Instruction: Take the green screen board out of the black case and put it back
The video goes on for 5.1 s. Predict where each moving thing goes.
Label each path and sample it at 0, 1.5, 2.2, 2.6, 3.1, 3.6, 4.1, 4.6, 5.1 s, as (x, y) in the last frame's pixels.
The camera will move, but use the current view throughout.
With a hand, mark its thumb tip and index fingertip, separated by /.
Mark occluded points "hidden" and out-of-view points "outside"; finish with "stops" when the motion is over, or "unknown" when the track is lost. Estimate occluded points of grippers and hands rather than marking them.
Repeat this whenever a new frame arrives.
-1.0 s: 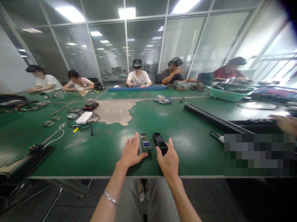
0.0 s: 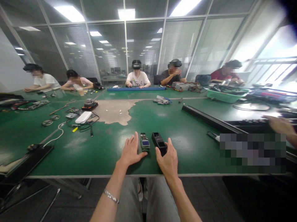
black plastic case: (159, 142) (144, 138) (144, 141) (145, 141) (145, 141) (144, 141) (156, 133) (160, 141) (160, 141)
left hand: (147, 154)/(137, 133) (143, 153)/(135, 132) (141, 151)/(136, 132) (142, 153)/(137, 132) (141, 153)/(137, 132) (141, 153)/(137, 132) (147, 154)/(137, 132) (146, 152)/(139, 133) (148, 154)/(137, 133)
right hand: (158, 148)/(170, 138) (143, 143)/(152, 133) (141, 145)/(154, 135) (142, 145)/(153, 134) (140, 147)/(154, 135) (142, 146)/(153, 134) (155, 138)/(168, 128) (159, 145)/(171, 136) (158, 146)/(172, 137)

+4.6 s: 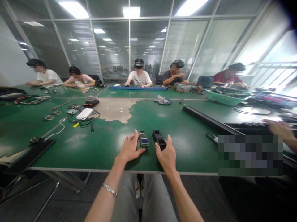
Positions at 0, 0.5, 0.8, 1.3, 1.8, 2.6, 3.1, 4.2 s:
black plastic case: (159, 139) (159, 139) (159, 140) (150, 134) (144, 135) (143, 139) (144, 139) (148, 129)
right hand: (158, 143)/(170, 135) (157, 144)/(171, 136) (158, 144)/(169, 135) (152, 139)/(164, 130) (143, 139)/(153, 129) (142, 144)/(152, 135) (142, 146)/(154, 136) (147, 132)/(160, 123)

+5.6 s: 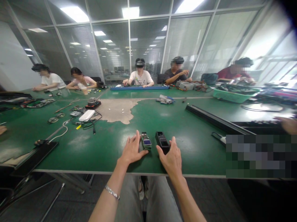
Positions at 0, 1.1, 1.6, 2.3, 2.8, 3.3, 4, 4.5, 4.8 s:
black plastic case: (162, 141) (145, 137) (145, 138) (146, 141) (146, 141) (147, 141) (146, 141) (160, 137) (161, 141)
left hand: (148, 152)/(139, 131) (145, 152)/(136, 131) (144, 151)/(136, 131) (142, 152)/(137, 131) unknown
right hand: (159, 146)/(174, 137) (144, 142)/(156, 132) (145, 143)/(155, 133) (142, 145)/(155, 134) (145, 146)/(155, 136) (143, 146)/(157, 135) (145, 145)/(156, 134) (159, 141)/(173, 132) (160, 145)/(173, 136)

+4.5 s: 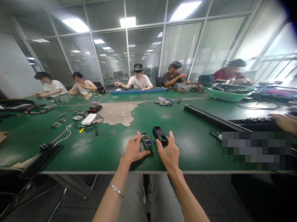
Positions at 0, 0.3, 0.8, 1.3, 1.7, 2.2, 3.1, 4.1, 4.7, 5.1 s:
black plastic case: (160, 136) (161, 140) (161, 140) (161, 141) (162, 140) (147, 137) (146, 140) (147, 140) (147, 141) (151, 131)
left hand: (150, 153)/(139, 132) (150, 152)/(140, 132) (150, 152)/(140, 132) (150, 153)/(140, 132) (149, 153)/(139, 132) (147, 152)/(138, 131) (145, 151)/(138, 131) (145, 151)/(139, 132) (144, 152)/(138, 132) (150, 153)/(138, 131)
right hand: (159, 139)/(172, 131) (160, 144)/(172, 135) (159, 145)/(172, 136) (160, 145)/(170, 137) (161, 144)/(172, 137) (147, 141)/(157, 132) (146, 146)/(155, 136) (145, 145)/(155, 136) (145, 145)/(155, 136) (151, 137)/(163, 128)

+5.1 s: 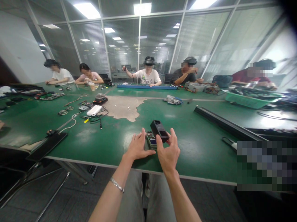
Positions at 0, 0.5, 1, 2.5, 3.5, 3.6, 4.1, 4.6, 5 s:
black plastic case: (159, 131) (168, 141) (169, 141) (153, 135) (153, 138) (153, 138) (153, 139) (154, 134) (170, 138)
left hand: (154, 153)/(144, 129) (155, 152)/(145, 129) (154, 151)/(147, 129) (150, 151)/(144, 129) (149, 150)/(144, 129) (149, 150)/(145, 129) (149, 150)/(145, 129) (152, 152)/(145, 132) (156, 153)/(147, 134)
right hand: (159, 137)/(173, 129) (168, 145)/(182, 139) (166, 145)/(183, 138) (152, 138)/(167, 129) (149, 142)/(164, 134) (150, 141)/(163, 133) (150, 143)/(163, 135) (153, 138)/(167, 130) (169, 140)/(182, 135)

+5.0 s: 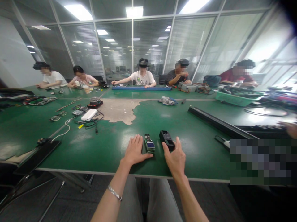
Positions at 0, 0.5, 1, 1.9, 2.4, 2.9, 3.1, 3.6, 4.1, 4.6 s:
black plastic case: (167, 140) (165, 142) (166, 143) (148, 140) (148, 144) (149, 143) (149, 143) (149, 140) (164, 141) (164, 143)
right hand: (165, 143)/(178, 137) (164, 146)/(176, 139) (164, 147)/(177, 139) (147, 144)/(159, 134) (147, 148)/(158, 138) (147, 147)/(158, 137) (147, 147)/(158, 137) (148, 143)/(159, 133) (163, 145)/(176, 137) (161, 147)/(175, 139)

